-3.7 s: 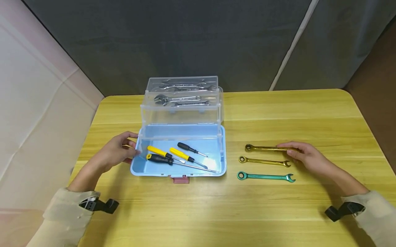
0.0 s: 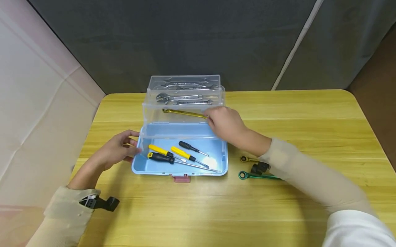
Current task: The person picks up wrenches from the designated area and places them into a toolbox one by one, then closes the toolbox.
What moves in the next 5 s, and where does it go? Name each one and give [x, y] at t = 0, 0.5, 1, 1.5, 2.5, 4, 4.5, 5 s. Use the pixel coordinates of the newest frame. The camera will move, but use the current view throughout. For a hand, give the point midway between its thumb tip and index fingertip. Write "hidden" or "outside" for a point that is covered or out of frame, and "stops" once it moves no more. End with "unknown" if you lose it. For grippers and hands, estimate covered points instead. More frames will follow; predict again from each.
gold ratchet wrench: [250, 160] [250, 160] [250, 160] [250, 160] [268, 159] [228, 124] [194, 120] [183, 118]
right hand: [199, 117] [226, 137] [250, 151] [265, 158] [269, 158] [232, 125] [196, 119] [187, 116]

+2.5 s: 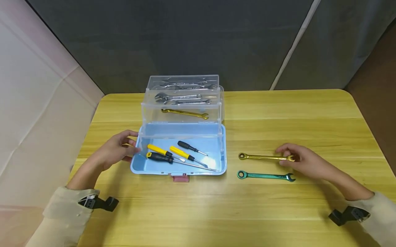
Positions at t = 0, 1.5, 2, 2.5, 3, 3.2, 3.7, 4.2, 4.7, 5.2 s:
gold ratchet wrench: [267, 158] [226, 123] [193, 119] [181, 118] [177, 120] stops
right hand: [268, 158] [231, 125] [195, 119] [186, 116] [188, 121] [188, 122] [190, 124] [208, 149] [239, 163] [259, 167]

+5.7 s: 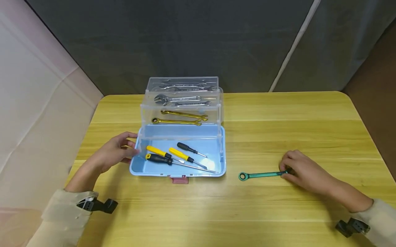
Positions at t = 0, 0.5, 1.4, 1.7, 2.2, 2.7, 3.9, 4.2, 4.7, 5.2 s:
green ratchet wrench: [266, 174] [269, 174] [269, 167] [268, 156] [258, 137] [236, 126] [192, 123] [188, 125] [185, 126] [185, 129]
right hand: [271, 175] [275, 172] [276, 165] [276, 156] [266, 140] [243, 129] [193, 121] [189, 123] [195, 127] [197, 131]

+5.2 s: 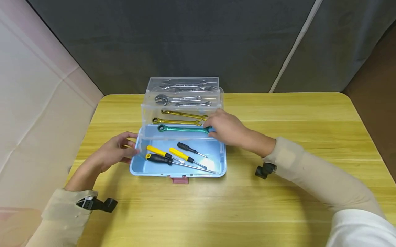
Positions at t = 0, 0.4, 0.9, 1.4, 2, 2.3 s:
left hand: [133, 144] [129, 137] [122, 95] [142, 109] stops
right hand: [198, 132] [199, 123] [220, 82] [215, 103] [211, 106] [211, 105]

